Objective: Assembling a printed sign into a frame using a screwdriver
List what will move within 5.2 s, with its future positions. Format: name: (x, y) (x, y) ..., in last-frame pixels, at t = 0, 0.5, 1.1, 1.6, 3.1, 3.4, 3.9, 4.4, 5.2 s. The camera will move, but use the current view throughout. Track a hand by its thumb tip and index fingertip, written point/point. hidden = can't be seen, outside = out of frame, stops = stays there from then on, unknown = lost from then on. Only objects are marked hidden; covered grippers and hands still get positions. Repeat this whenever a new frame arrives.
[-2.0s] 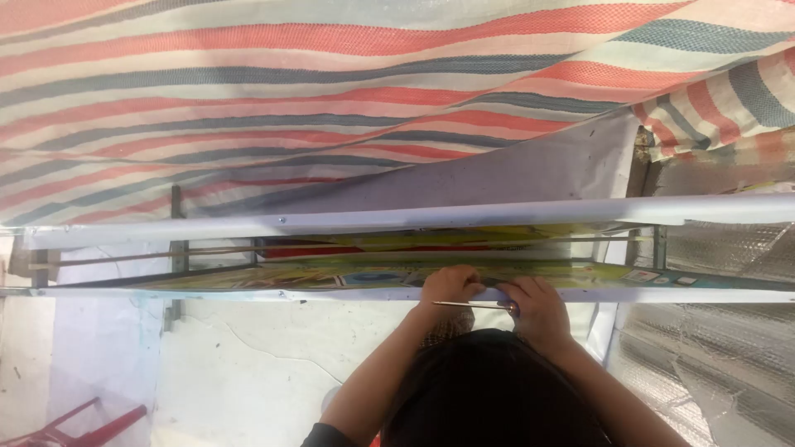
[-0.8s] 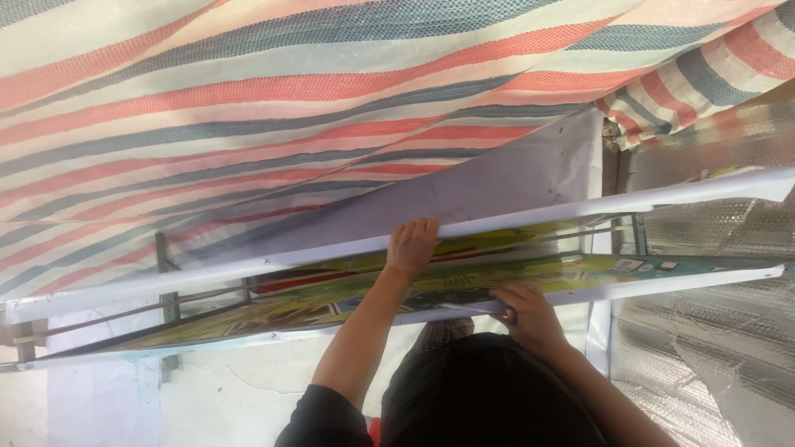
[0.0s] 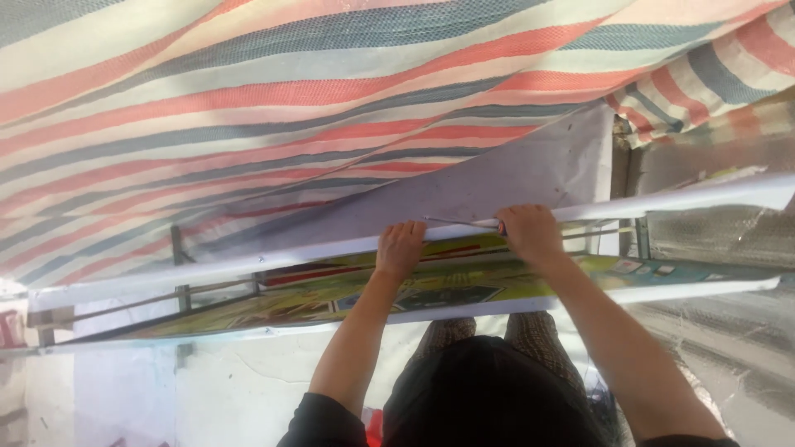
blue and orange screwdriver: (482, 225) (555, 220) (597, 221) (689, 208) outside outside outside outside (723, 273)
metal frame with printed sign: (404, 278) (420, 275) (449, 279) (470, 274) (507, 270) (505, 269) (547, 261) (531, 268) (504, 272)
small white strip: hidden hidden hidden hidden hidden hidden (664, 242) (667, 241) (639, 271)
left hand: (423, 243)/(419, 231) (429, 244)/(423, 230) (496, 238)/(489, 230) (494, 227)/(496, 229) (618, 234)/(607, 228) (636, 238)/(625, 231) (674, 253)/(683, 248) (678, 260)/(673, 256) (624, 306)/(611, 304)
right hand: (509, 232)/(504, 221) (566, 218)/(563, 209) (624, 212)/(626, 205) (721, 199)/(712, 188) outside outside outside (789, 268)/(771, 259) (699, 261)/(685, 242)

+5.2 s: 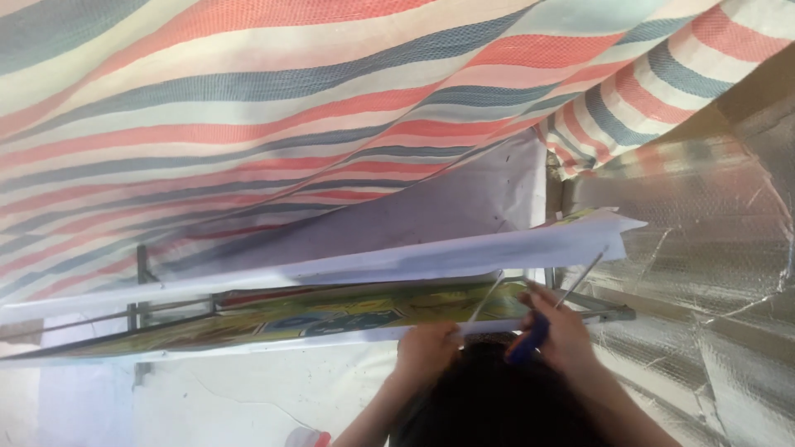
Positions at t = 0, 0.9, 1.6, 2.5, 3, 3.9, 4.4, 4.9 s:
blue and orange screwdriver: (551, 310) (588, 312) (608, 277) (612, 273) (619, 272) (491, 289) (408, 326) (326, 319)
metal frame with printed sign: (360, 305) (361, 302) (360, 303) (361, 304) (352, 308) (305, 316) (311, 312) (311, 312)
left hand: (460, 339)/(457, 337) (468, 306)/(465, 290) (467, 323)/(466, 304) (459, 323)/(459, 303) (449, 322)/(449, 303) (208, 299)/(211, 294) (252, 308)/(254, 304) (304, 362)/(320, 311)
right hand: (531, 299)/(526, 281) (598, 271)/(598, 262) (608, 258)/(610, 260) (624, 248)/(631, 257) (627, 240)/(629, 246) (497, 250)/(499, 238) (406, 294)/(414, 283) (307, 321)/(305, 305)

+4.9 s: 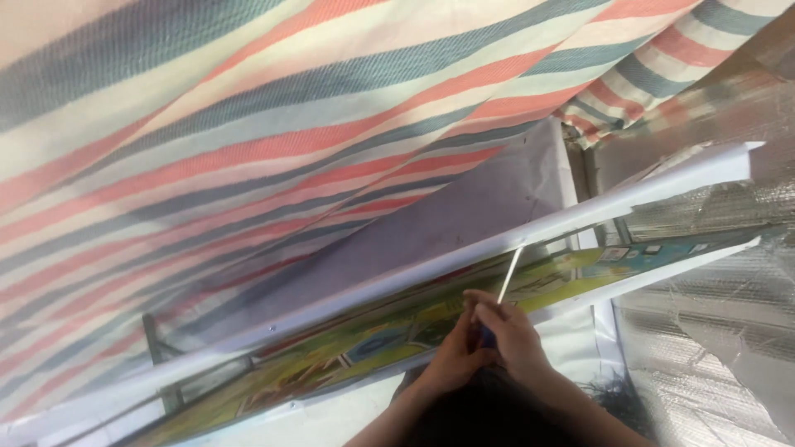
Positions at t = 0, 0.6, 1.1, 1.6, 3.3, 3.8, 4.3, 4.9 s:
blue and orange screwdriver: (499, 302) (452, 299) (484, 288) (481, 293) (546, 308) (510, 364) (410, 429) (293, 332)
metal frame with printed sign: (404, 323) (412, 319) (428, 309) (423, 312) (376, 296) stops
left hand: (495, 352)/(481, 298) (471, 328)/(467, 313) (510, 313)/(505, 306) (509, 316)/(502, 308) (569, 340)/(557, 327) (507, 426)/(492, 401) outside outside/(235, 427)
right hand: (479, 309)/(466, 295) (621, 222)/(624, 215) (654, 183)/(630, 183) (622, 184)/(618, 185) unknown

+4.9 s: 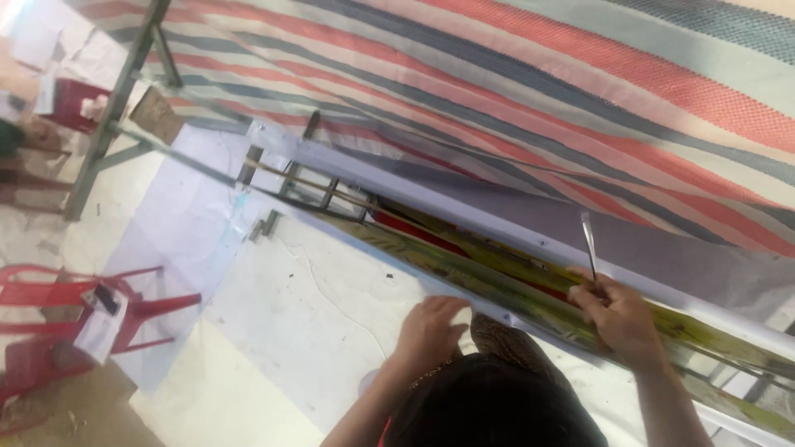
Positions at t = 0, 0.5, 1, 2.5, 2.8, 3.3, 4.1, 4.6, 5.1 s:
blue and orange screwdriver: (595, 281) (526, 292) (482, 280) (428, 201) (446, 199) (479, 214) (479, 226) (554, 238) (562, 264)
metal frame with printed sign: (522, 281) (523, 304) (511, 311) (515, 303) (516, 298) (512, 300) (514, 295) (505, 298) (513, 299)
left hand: (462, 323)/(472, 303) (358, 200)/(361, 199) (398, 206)/(395, 209) (397, 202)/(398, 205) (396, 203)/(398, 206) (417, 205)/(424, 179) (436, 206)/(440, 199) (455, 222)/(460, 213) (467, 227)/(473, 214)
right hand: (574, 294)/(569, 274) (500, 294)/(492, 284) (463, 274)/(457, 268) (420, 205)/(426, 196) (436, 202)/(443, 189) (471, 225)/(483, 215) (474, 225)/(480, 217) (534, 248)/(557, 229) (550, 269)/(563, 258)

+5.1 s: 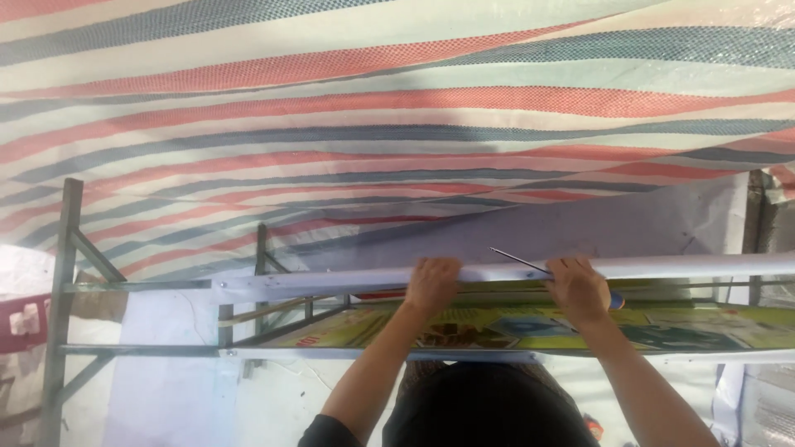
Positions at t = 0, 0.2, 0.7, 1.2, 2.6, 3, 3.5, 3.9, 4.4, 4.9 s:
blue and orange screwdriver: (554, 274) (555, 276) (614, 335) (603, 319) (597, 321) (600, 315) (597, 295) (587, 292) outside (629, 331)
metal frame with printed sign: (522, 310) (523, 314) (530, 311) (532, 314) (529, 314) (529, 315) (530, 315) (532, 317) (541, 316) (570, 312)
left hand: (456, 281)/(456, 266) (498, 283)/(498, 264) (490, 277)/(522, 261) (490, 281)/(528, 268) (518, 294)/(531, 266) (516, 293)/(531, 267) (512, 292)/(529, 266) (510, 293)/(528, 267) (507, 317)/(518, 289) (551, 297)/(566, 271)
right hand: (547, 284)/(552, 268) (551, 282)/(551, 270) (582, 344)/(568, 330) (612, 358)/(615, 319) (621, 351)/(620, 326) (625, 352)/(629, 321) (609, 316)/(616, 293) (596, 319)/(606, 282) outside (668, 291)/(662, 299)

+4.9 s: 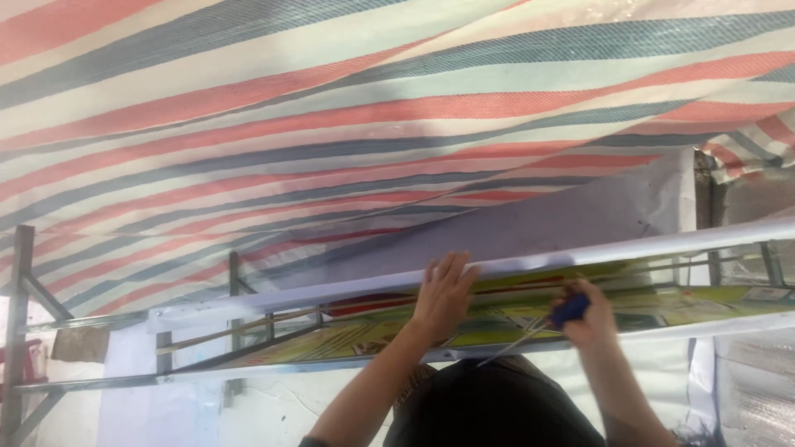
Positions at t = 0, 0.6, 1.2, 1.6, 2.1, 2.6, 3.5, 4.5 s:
blue and orange screwdriver: (549, 322) (618, 336) (718, 378) (692, 414) (551, 389) (545, 387) (586, 343) (655, 335)
metal frame with printed sign: (484, 308) (501, 310) (519, 310) (504, 311) (450, 318) (436, 312) (483, 310) (502, 310)
left hand: (469, 295)/(477, 269) (485, 277)/(491, 263) (459, 321)/(460, 306) (435, 358)/(431, 341) (430, 366)/(427, 349) (433, 350)/(429, 346) (483, 356)/(475, 340) (487, 347)/(475, 345)
right hand: (580, 279)/(575, 287) (675, 287)/(655, 297) (703, 339)/(695, 324) (587, 357)/(581, 338) (473, 361)/(475, 342) (468, 349)/(472, 350) (504, 349)/(508, 344) (573, 339)/(583, 341)

